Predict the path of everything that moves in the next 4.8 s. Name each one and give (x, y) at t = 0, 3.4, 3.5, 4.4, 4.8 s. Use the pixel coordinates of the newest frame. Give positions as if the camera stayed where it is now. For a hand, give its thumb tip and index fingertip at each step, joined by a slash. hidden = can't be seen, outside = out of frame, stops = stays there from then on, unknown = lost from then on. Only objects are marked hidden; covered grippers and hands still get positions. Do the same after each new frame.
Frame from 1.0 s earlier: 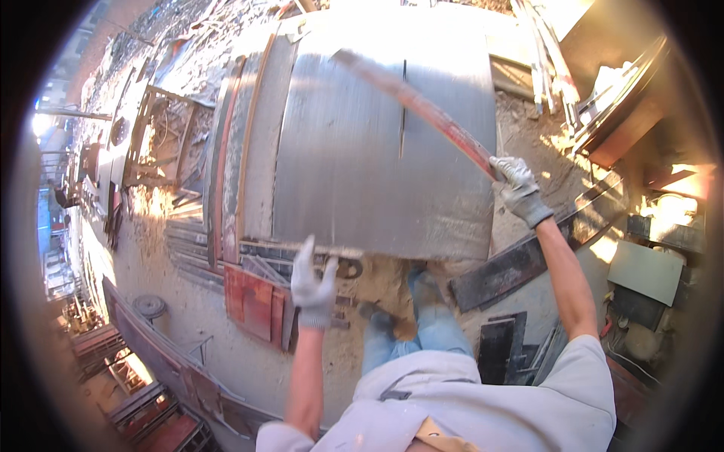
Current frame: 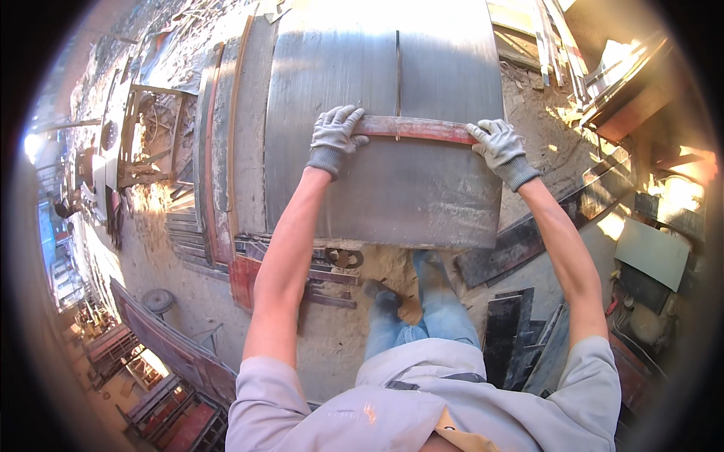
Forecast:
left hand: (365, 139)/(360, 110) (370, 384)/(377, 381) (377, 386)/(383, 384) (381, 409)/(383, 408) (354, 419)/(354, 418)
right hand: (477, 147)/(472, 125) (341, 346)/(345, 342) (343, 346)/(347, 341) (292, 348)/(298, 345) (249, 376)/(253, 374)

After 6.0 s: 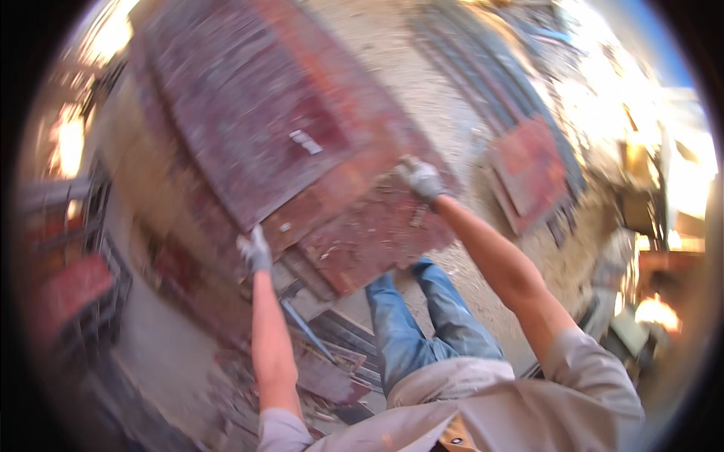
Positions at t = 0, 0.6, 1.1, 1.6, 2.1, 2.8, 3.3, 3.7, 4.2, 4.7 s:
large dark red plywood panel: (243, 111) (249, 91) (267, 168) (384, 371) (466, 402) (610, 336) (658, 313) (667, 284) (668, 254) (667, 234)
left hand: (256, 229)/(237, 241) (243, 208)/(240, 223) (333, 349)/(342, 319) (401, 428)/(401, 412) outside (560, 379)/(544, 382) (653, 276)/(645, 278) (656, 236)/(650, 240) (659, 212)/(653, 211) (656, 194)/(651, 197)
right hand: (393, 171)/(401, 159) (363, 117)/(380, 122) (433, 268)/(438, 270) (485, 294)/(451, 317) (515, 379)/(510, 378) (601, 360)/(600, 358) (633, 356)/(630, 352) (642, 332)/(639, 328) (654, 293)/(652, 290) (654, 288)/(649, 285)

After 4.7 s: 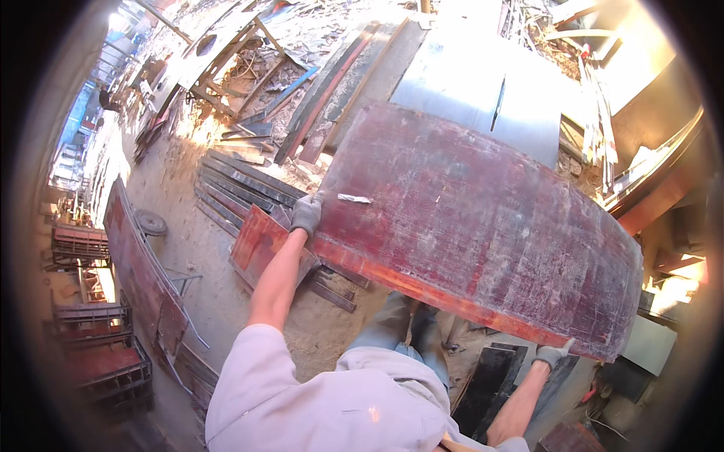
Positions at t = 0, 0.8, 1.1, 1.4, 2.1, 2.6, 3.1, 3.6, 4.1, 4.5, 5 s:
large dark red plywood panel: (481, 226) (488, 216) (489, 216) (493, 216) (494, 213) (494, 211) (495, 214) (499, 207) (500, 207) (500, 206) (572, 224)
left hand: (320, 193)/(318, 207) (376, 240)/(379, 223) (376, 232)/(380, 217) (377, 230)/(382, 216) (377, 224)/(385, 210) (382, 216)/(388, 203) (406, 219)/(402, 198) (409, 214)/(408, 195) (413, 211)/(412, 191) (415, 206)/(413, 186) (417, 203)/(415, 183)
right hand: (575, 340)/(569, 331) (564, 322)/(559, 318) (563, 322)/(556, 316) (564, 318)/(557, 315) (563, 316)/(557, 311) (567, 312)/(560, 304) (567, 312)/(558, 309) (568, 307)/(563, 300) (569, 306)/(564, 298) (569, 304)/(565, 294) (572, 310)/(570, 302)

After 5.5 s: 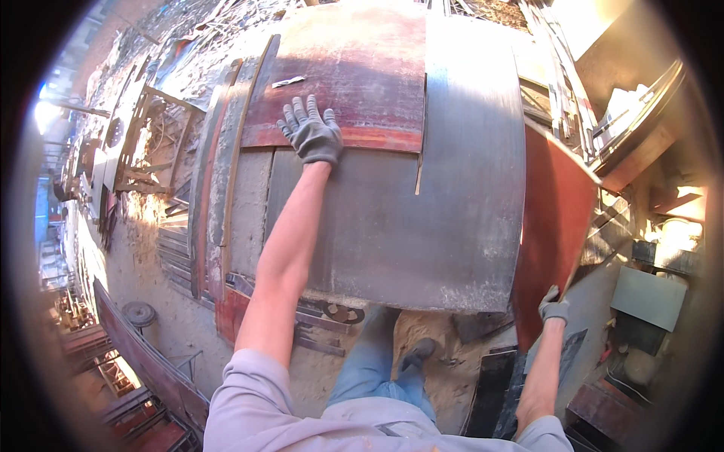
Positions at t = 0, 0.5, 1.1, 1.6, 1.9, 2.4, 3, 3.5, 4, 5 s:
large dark red plywood panel: (552, 226) (494, 318) (484, 328) (488, 320) (488, 319) (488, 327) (487, 302) (517, 421) (552, 428) (420, 279)
square red plywood piece: (345, 81) (330, 76) (332, 37) (212, 242) (161, 393) (230, 352) (259, 339) stops
left hand: (327, 109)/(303, 99) (286, 114)/(299, 128) (307, 36)/(311, 34) (111, 388)/(111, 377) outside (199, 442)/(188, 442) (338, 401)/(326, 391) (533, 372)/(503, 366) (547, 435)/(533, 424) (339, 356)/(345, 352)
right hand: (562, 290)/(557, 284) (509, 336)/(507, 332) (496, 332)/(491, 327) (498, 306)/(503, 307) (502, 300)/(497, 303) (510, 315)/(506, 311) (499, 352)/(496, 346) outside outside (574, 350)/(562, 337)

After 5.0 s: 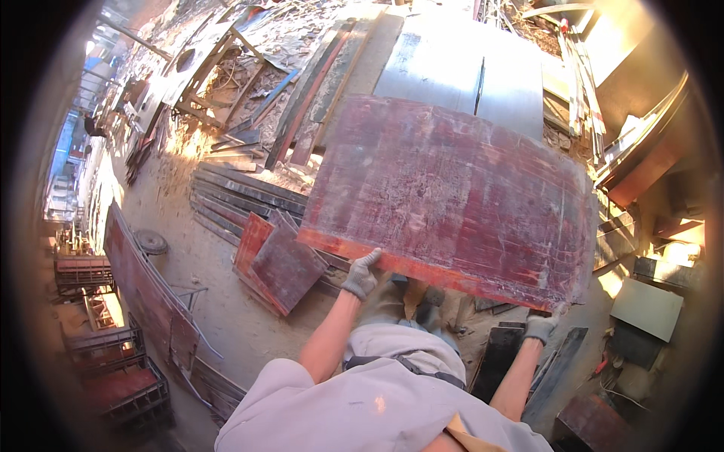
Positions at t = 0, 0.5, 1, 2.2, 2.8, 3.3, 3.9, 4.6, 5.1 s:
large dark red plywood panel: (452, 203) (449, 192) (454, 188) (456, 168) (460, 149) (459, 140) (466, 115) (542, 100) (550, 177)
left hand: (378, 254)/(383, 253) (369, 235)/(373, 236) (388, 237)/(379, 216) (389, 204)/(390, 188) (392, 175)/(396, 159) (408, 167)/(398, 147) (415, 139)/(410, 122) (435, 78)/(429, 66) (385, 73)/(384, 89)
right hand: (567, 303)/(558, 292) (548, 287)/(540, 283) (547, 282)/(542, 278) (546, 262)/(541, 260) (549, 233)/(542, 229) (564, 229)/(558, 223) (572, 207)/(569, 200) (588, 150)/(585, 146) (598, 249)/(595, 245)

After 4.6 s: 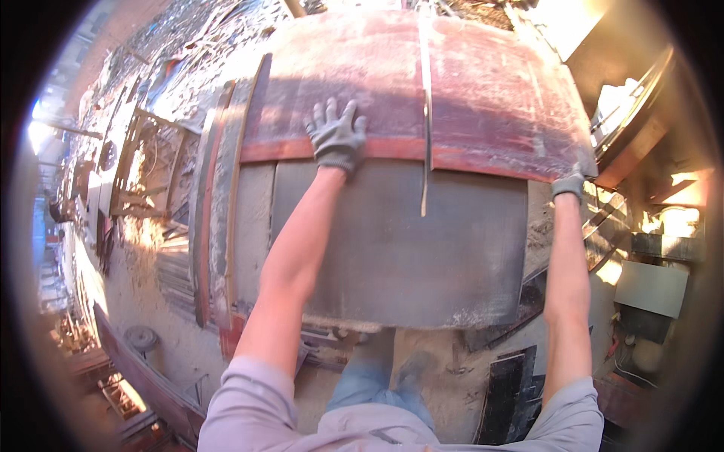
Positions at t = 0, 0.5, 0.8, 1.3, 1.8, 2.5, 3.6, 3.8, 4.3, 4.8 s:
large dark red plywood panel: (509, 102) (537, 201) (536, 266) (535, 304) (545, 288) (520, 306) (330, 275) (331, 278) (335, 271) (323, 276)
square red plywood piece: (342, 85) (342, 90) (343, 75) (340, 66) (237, 339) (270, 388) stops
left hand: (361, 118)/(350, 101) (294, 130)/(302, 149) (297, 107)/(310, 121) (303, 63)/(305, 64) (155, 434)/(152, 427) (279, 426)/(286, 422) (293, 349)/(295, 348) (309, 370)/(290, 347) (307, 350)/(312, 324) (307, 349)/(316, 319)
right hand: (579, 154)/(572, 149) (608, 280)/(603, 270) (593, 353)/(591, 338) (583, 379)/(582, 366) (596, 356)/(593, 345) (576, 380)/(576, 369) (388, 349)/(387, 341) (389, 343)/(388, 334) (396, 340)/(396, 332) (344, 373)/(352, 343)

